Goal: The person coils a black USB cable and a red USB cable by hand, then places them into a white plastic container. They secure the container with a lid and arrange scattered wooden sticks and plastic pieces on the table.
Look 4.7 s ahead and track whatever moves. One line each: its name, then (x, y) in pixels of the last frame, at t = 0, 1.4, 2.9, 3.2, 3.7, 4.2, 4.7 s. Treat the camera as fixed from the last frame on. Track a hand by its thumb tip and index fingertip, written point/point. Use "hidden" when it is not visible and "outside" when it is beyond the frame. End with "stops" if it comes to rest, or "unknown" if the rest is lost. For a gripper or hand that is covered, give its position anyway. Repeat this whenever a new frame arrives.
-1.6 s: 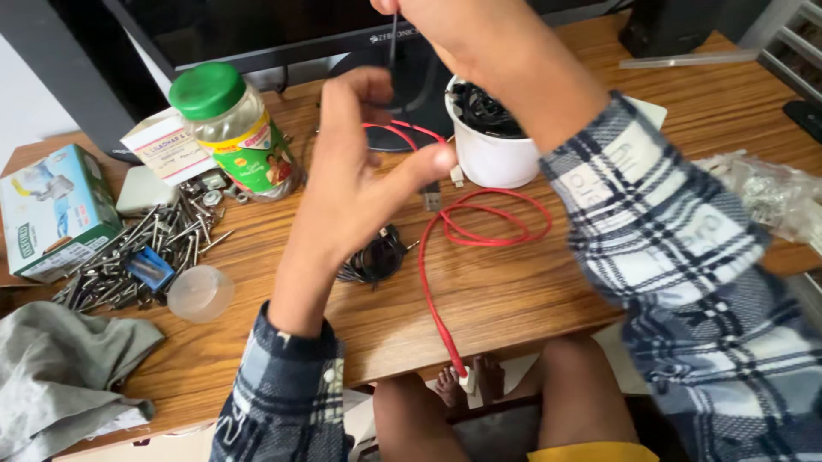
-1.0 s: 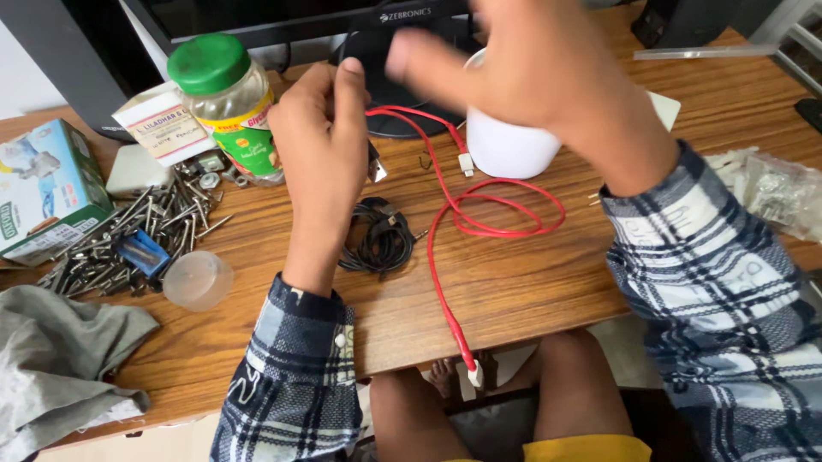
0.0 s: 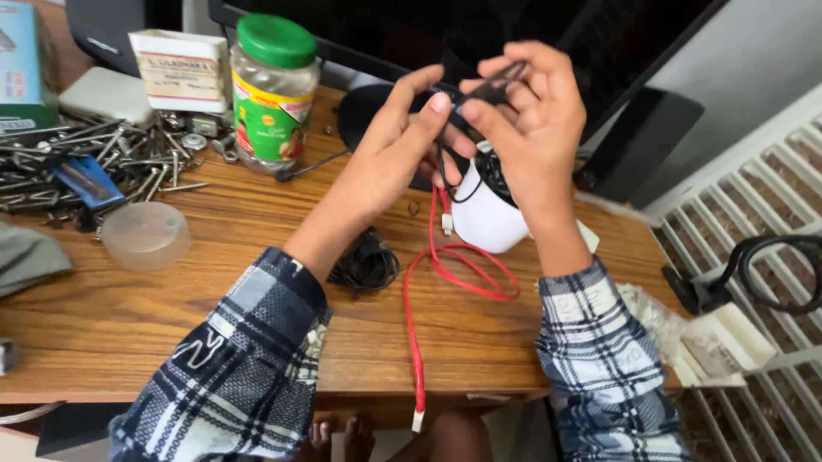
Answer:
black USB cable: (465, 122) (455, 148) (434, 126) (436, 139) (418, 169) (434, 148) (428, 161)
left hand: (435, 100)/(446, 79) (453, 161)/(463, 130) (440, 138)/(435, 115) (455, 155)/(456, 139) (434, 176)/(427, 157) (448, 174)/(444, 142) (433, 185)/(427, 165)
right hand: (466, 103)/(505, 47) (458, 144)/(458, 128) (461, 144)/(449, 140) (450, 155)/(448, 146) (440, 175)/(443, 169) (467, 143)/(450, 146) (458, 166)/(445, 168)

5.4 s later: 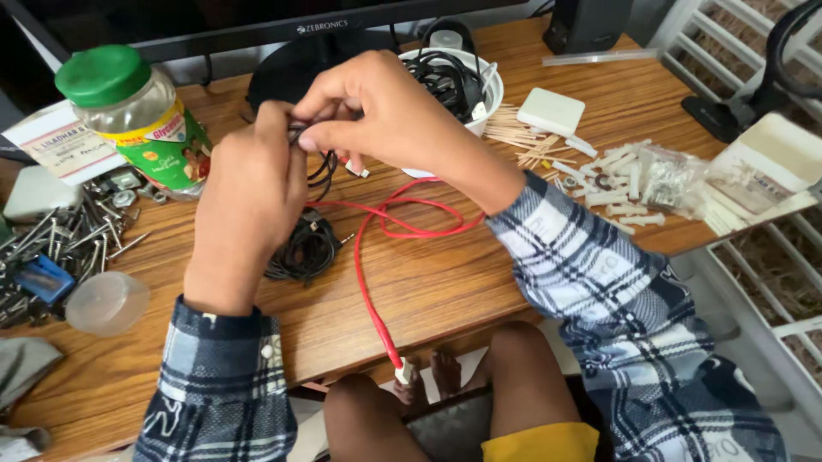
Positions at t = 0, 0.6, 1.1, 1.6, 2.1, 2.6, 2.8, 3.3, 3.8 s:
black USB cable: (312, 148) (287, 109) (277, 87) (287, 139) (252, 114) (271, 101) (259, 77) (312, 130) (300, 115)
left hand: (294, 133)/(288, 114) (273, 103)/(262, 119) (257, 87)/(268, 100) (290, 122)/(286, 131) (251, 86)/(248, 93) (278, 98)/(279, 97) (262, 75)/(266, 80) (314, 134)/(301, 128) (279, 104)/(276, 113)
right hand: (308, 138)/(303, 126) (293, 128)/(279, 93) (281, 100)/(278, 92) (307, 140)/(291, 127) (278, 128)/(282, 113) (303, 94)/(303, 89) (308, 73)/(311, 69) (340, 138)/(330, 129) (298, 132)/(296, 139)

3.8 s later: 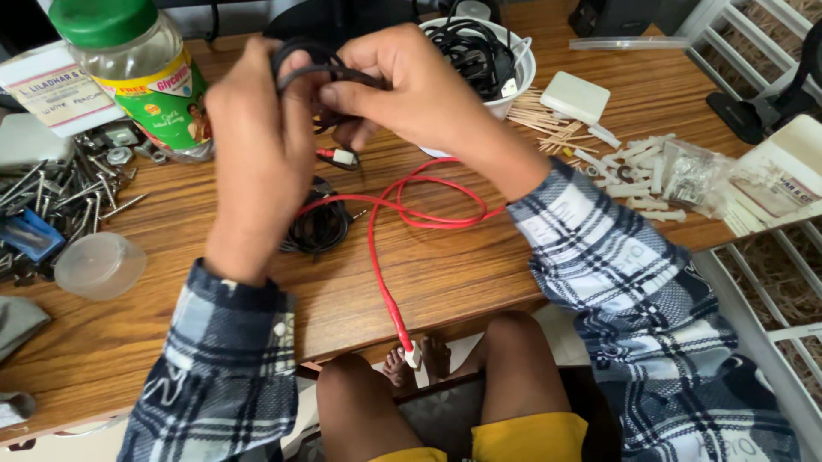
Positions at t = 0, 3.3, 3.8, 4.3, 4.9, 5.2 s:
black USB cable: (321, 77) hidden outside outside (429, 53) (448, 53)
left hand: (300, 63)/(295, 73) (234, 162)/(221, 146) (428, 45)/(426, 44) (444, 73)/(442, 65) (438, 66)/(436, 28) (428, 68)/(430, 59)

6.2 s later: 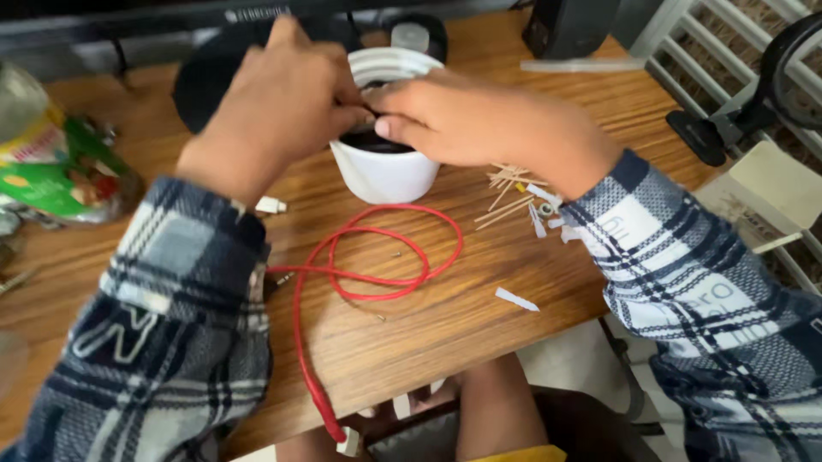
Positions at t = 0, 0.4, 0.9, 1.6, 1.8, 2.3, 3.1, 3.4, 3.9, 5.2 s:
black USB cable: (372, 122) (404, 116) (389, 148) (399, 114) (403, 100) (385, 106) stops
red USB cable: (337, 269) (337, 269) (337, 269) (337, 269) (337, 269) (337, 269) (337, 269) (337, 269) (337, 269) (307, 266)
black cable bundle with audio jack: (226, 282) (226, 282) (226, 282) (226, 282) (226, 282) (226, 282) (226, 282) (226, 282) (245, 291) (189, 244)
left hand: (364, 121)/(352, 103) (365, 90)/(362, 73) (376, 87)/(368, 83) (319, 169)/(322, 163) (375, 254)/(367, 240) (378, 330)/(376, 326) (24, 354)/(14, 341) outside (247, 362)/(229, 267) (163, 236)/(140, 199)
right hand: (392, 132)/(391, 127) (407, 122)/(382, 105) (413, 152)/(406, 120) (451, 137)/(394, 100) (488, 111)/(436, 97) (415, 259)/(420, 257) (323, 251)/(322, 243) outside (339, 279)/(316, 234) (346, 280)/(301, 252)

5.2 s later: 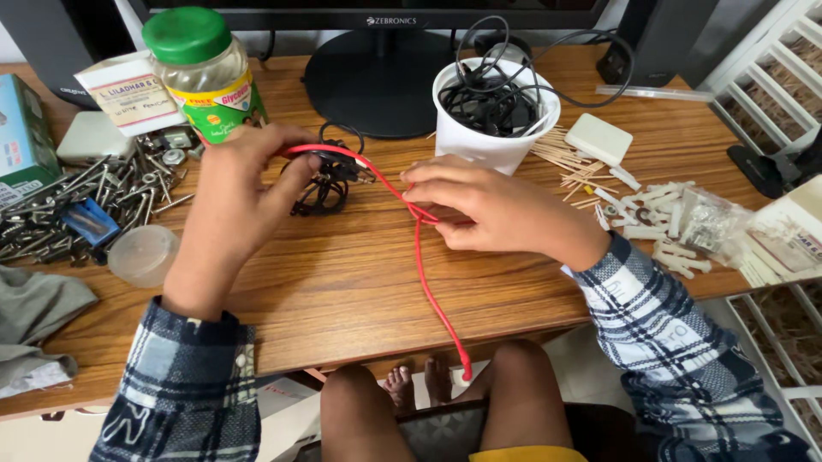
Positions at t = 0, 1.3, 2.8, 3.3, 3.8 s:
red USB cable: (414, 209) (424, 188) (425, 161) (427, 164) (410, 166)
black cable bundle with audio jack: (321, 180) (261, 248) (258, 215) (248, 231) (248, 231)
left hand: (319, 164)/(308, 133) (253, 214)/(257, 198) (263, 169)/(257, 165) (439, 189)/(398, 66) (391, 165)/(388, 167)
right hand: (442, 226)/(412, 196) (437, 194)/(427, 164) (440, 176)/(440, 147) (444, 170)/(442, 135) (432, 194)/(429, 128)

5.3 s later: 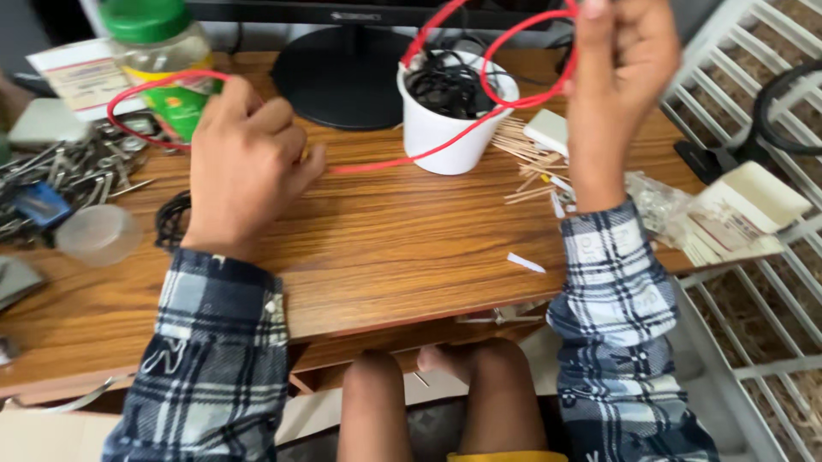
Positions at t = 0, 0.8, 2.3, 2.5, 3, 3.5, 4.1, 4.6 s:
red USB cable: (430, 151) (455, 163) (467, 96) (449, 115) (452, 142) (452, 133) (428, 138) (395, 204)
left hand: (315, 143)/(289, 148) (465, 88)/(462, 91) outside/(284, 62) outside/(229, 58) (194, 22)/(204, 49) (163, 19)/(162, 66) (112, 17)/(127, 60) (170, 23)/(169, 54)
right hand: outside/(591, 33) (526, 61)/(519, 83) (525, 124)/(511, 87) (641, 247)/(581, 177) (561, 264)/(592, 195) (420, 358)/(414, 303) (422, 328)/(419, 292) (561, 100)/(523, 133)

